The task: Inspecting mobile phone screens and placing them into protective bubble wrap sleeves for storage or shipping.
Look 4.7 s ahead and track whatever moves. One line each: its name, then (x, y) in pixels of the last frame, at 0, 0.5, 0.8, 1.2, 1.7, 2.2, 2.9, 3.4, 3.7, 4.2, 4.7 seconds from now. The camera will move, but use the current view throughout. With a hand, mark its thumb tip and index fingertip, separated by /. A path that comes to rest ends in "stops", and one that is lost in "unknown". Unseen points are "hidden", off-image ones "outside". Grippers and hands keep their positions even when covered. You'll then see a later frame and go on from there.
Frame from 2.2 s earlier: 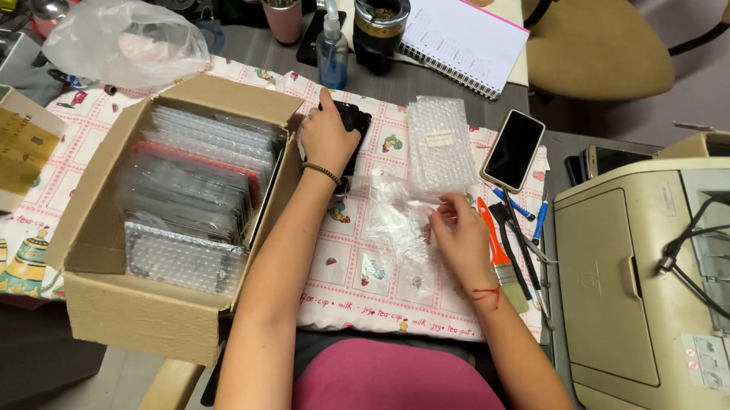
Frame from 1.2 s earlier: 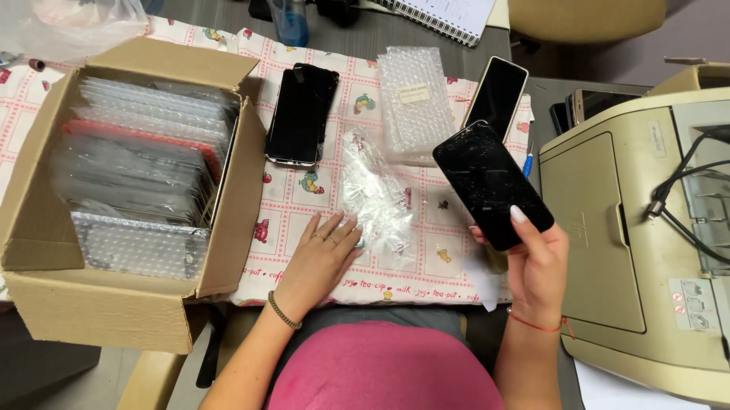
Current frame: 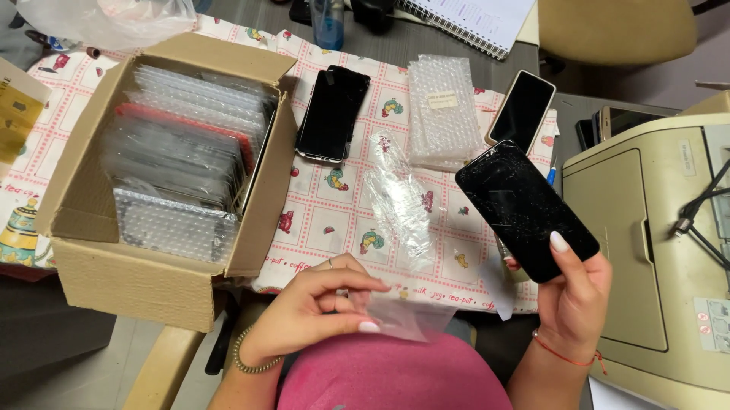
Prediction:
cracked black phone screen: (526, 212) (533, 242) (500, 239) (490, 241) (477, 242) (460, 251) (430, 260) (435, 266) (429, 258) (412, 249) (379, 216)
clear plastic sleeve: (405, 313) (393, 281) (392, 289) (396, 294) (393, 298) (391, 295) (381, 285) (404, 272) (400, 266) (396, 255) (376, 249)
left hand: (371, 326)/(386, 287) (377, 270)/(369, 264) (385, 280)/(378, 273) (383, 276)/(384, 268) (381, 279)/(382, 265) (386, 281)/(383, 258) (384, 256)/(388, 244) (385, 265)/(391, 252) (378, 266)/(391, 240) (372, 240)/(384, 220) (324, 208)/(346, 201)
right hand: (555, 239)/(542, 228) (596, 234)/(587, 226) (563, 229)/(562, 231) (548, 228)/(557, 245) (528, 217)/(536, 236) (493, 232)/(501, 241) (446, 245)/(445, 257) (444, 272)/(433, 265) (447, 260)/(434, 257) (425, 244)/(415, 238) (406, 250)/(409, 246)

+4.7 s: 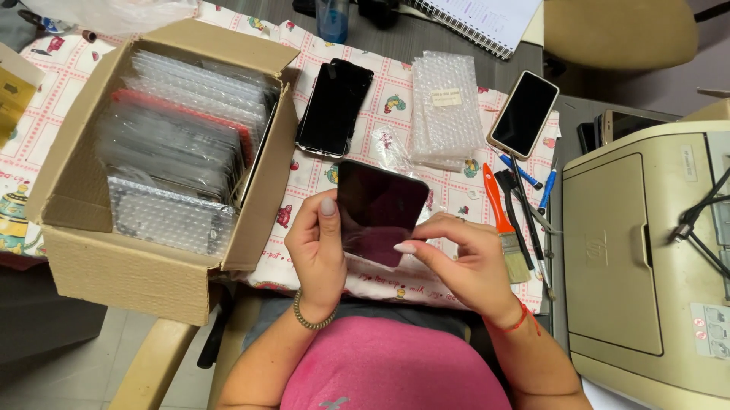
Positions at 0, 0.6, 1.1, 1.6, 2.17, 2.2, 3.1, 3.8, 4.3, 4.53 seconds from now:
cracked black phone screen: (378, 212) (392, 229) (368, 244) (367, 267) (365, 265) (366, 264) (369, 255) (370, 243) (374, 249) (361, 265)
clear plastic sleeve: (374, 245) (392, 237) (368, 246) (364, 251) (365, 250) (365, 250) (380, 244) (370, 235) (374, 247) (361, 265)
left hand: (322, 201)/(345, 195) (338, 217)/(367, 197) (335, 226)/(357, 220) (342, 244)/(348, 238) (343, 253)/(345, 248) (345, 253)/(346, 250) (369, 274)/(358, 215) (340, 227)/(334, 237) (346, 257)/(347, 244) (307, 275)/(321, 265)
right hand: (404, 247)/(407, 243) (440, 238)/(445, 231) (403, 255)/(400, 252) (399, 275)/(382, 261) (414, 274)/(407, 258) (416, 273)/(409, 259) (458, 201)/(473, 178) (393, 245)/(392, 233) (399, 255)/(407, 248) (409, 257)/(414, 239)

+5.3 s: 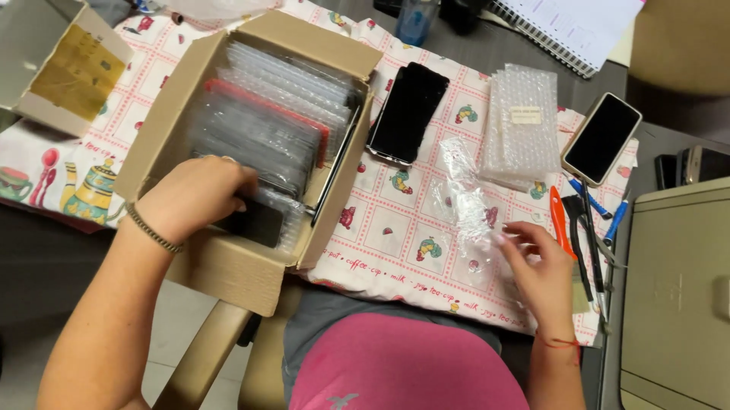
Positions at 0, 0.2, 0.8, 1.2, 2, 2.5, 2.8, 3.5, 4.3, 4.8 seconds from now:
black phone screen with flex cable: (407, 113) (407, 113) (407, 113) (407, 113) (407, 113) (409, 113) (410, 113) (528, 111) (477, 169) (475, 180)
clear plastic sleeve: (470, 211) (467, 215) (479, 234) (468, 224) (503, 295) (423, 253) (391, 224) (413, 231) (439, 249) (441, 249)
left hand: (233, 207)/(245, 196) (258, 214)/(246, 175) (461, 230)/(430, 182) (438, 183)/(432, 185) (492, 307)/(510, 232) (403, 246)/(407, 229) (382, 229)/(369, 203) (393, 226)/(373, 199) (420, 240)/(416, 225) (402, 227)/(397, 207)
right hand: (499, 239)/(503, 229) (483, 251)/(507, 231) (502, 259)/(514, 258) (504, 289)/(505, 276) (471, 283)/(484, 270) (410, 128)/(424, 148) (412, 134)/(424, 151) (506, 170)/(522, 156) (453, 221)/(466, 212) (459, 228)/(469, 202)

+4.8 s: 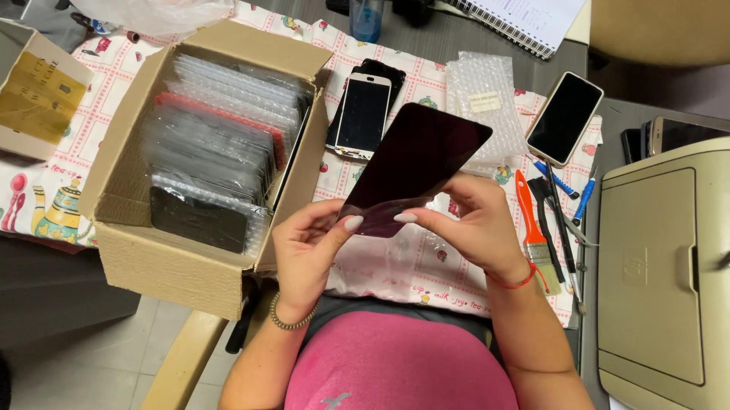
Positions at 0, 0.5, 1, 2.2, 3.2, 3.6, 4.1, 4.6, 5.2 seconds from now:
black phone screen with flex cable: (413, 169) (434, 322) (431, 326) (420, 305) (403, 241) (408, 249) (384, 250) (386, 262) (396, 248)
clear plastic sleeve: (382, 239) (383, 239) (383, 235) (394, 223) (402, 246) (408, 247) (386, 252) (390, 255) (415, 241)
left hand: (351, 221)/(344, 202) (361, 280)/(372, 276) (353, 288)/(402, 286) (382, 272)/(394, 266) (366, 245)/(345, 221) (356, 255)/(373, 248) (354, 225)/(372, 223) (361, 250)/(374, 248) (368, 241)/(385, 238)
right hand: (404, 217)/(410, 191) (439, 264)/(413, 261) (447, 267)/(415, 260) (444, 274)/(422, 246) (447, 240)/(468, 236) (443, 258)/(467, 251) (411, 256)/(417, 252) (393, 287)/(384, 259) (414, 262)/(417, 207)

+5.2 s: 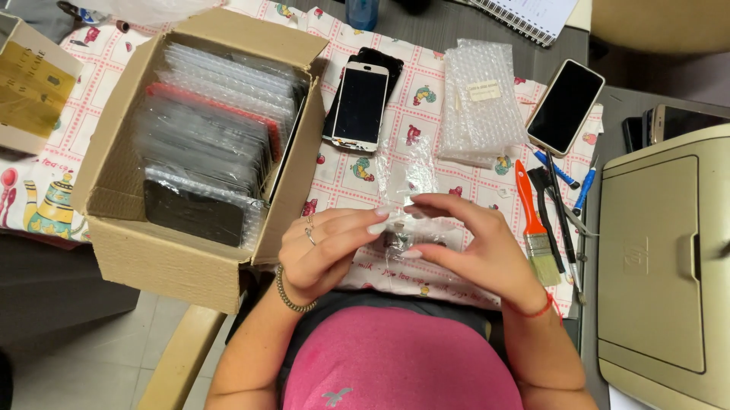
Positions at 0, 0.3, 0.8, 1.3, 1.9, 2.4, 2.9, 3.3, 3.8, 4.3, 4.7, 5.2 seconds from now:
black phone screen with flex cable: (394, 241) (381, 225) (362, 220) (353, 220) (341, 238) (181, 226) (202, 217) (206, 214) (195, 211) stops
gold-framed phone screen: (359, 106) (359, 106) (359, 106) (359, 106) (359, 106) (359, 106) (359, 106) (359, 106) (372, 103) (419, 75) (491, 114) (487, 209)
clear plastic sleeve: (413, 235) (390, 222) (364, 196) (352, 202) (342, 238) (183, 222) (205, 212) (209, 208) (197, 205) stops
clear plastic sleeve: (407, 169) (407, 169) (407, 169) (407, 169) (407, 169) (407, 169) (407, 169) (407, 169) (412, 202) (416, 205) (406, 223) (390, 253)
left hand: (365, 235)/(382, 232) (367, 210)/(391, 207) (340, 205)/(299, 151) (330, 217)/(323, 194) (287, 238)/(297, 237) (131, 220)/(145, 231) (202, 196)/(212, 206) (202, 193)/(210, 161) (411, 296)/(436, 263) (406, 245)/(407, 226) (397, 232)/(379, 194) (387, 245)/(378, 194)
right hand: (412, 256)/(415, 200) (398, 233)/(390, 201) (399, 213)/(430, 134) (382, 213)/(381, 187) (386, 236)/(391, 229) (480, 177)/(490, 164) (489, 172)/(492, 167) (384, 129)/(383, 150) (390, 131)/(389, 138) (446, 120)/(440, 112) (553, 142)/(543, 131) (559, 172)/(547, 173)

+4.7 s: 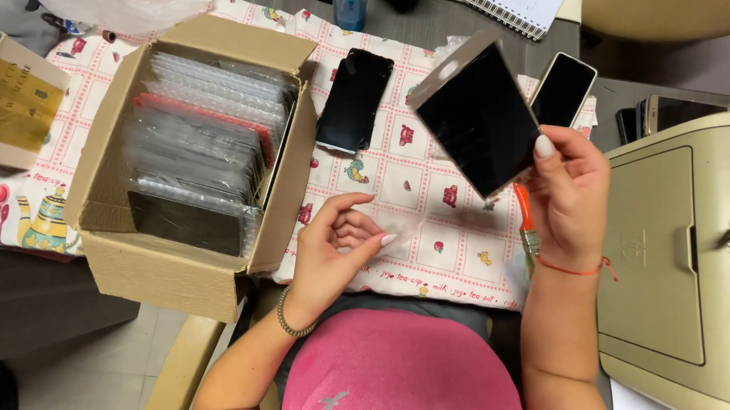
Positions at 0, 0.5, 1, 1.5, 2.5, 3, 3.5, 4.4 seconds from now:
gold-framed phone screen: (478, 117) (476, 214) (477, 217) (466, 221) (448, 247) (410, 263) (389, 244) (372, 242)
clear plastic sleeve: (394, 233) (377, 264) (375, 269) (373, 269) (385, 273) (392, 274) (368, 239) (347, 239)
left hand: (388, 239)/(369, 202) (377, 254)/(366, 204) (371, 256)/(366, 215) (361, 248)/(363, 219) (376, 245)/(384, 220) (379, 226)/(384, 208) (385, 224)/(391, 209) (356, 241)/(361, 225)
right hand: (541, 144)/(531, 134) (547, 176)/(535, 176) (545, 181)/(536, 183) (534, 187)/(522, 187) (493, 213)/(479, 214) (411, 236)/(402, 200) (408, 232)/(404, 225) (384, 237)/(385, 226)

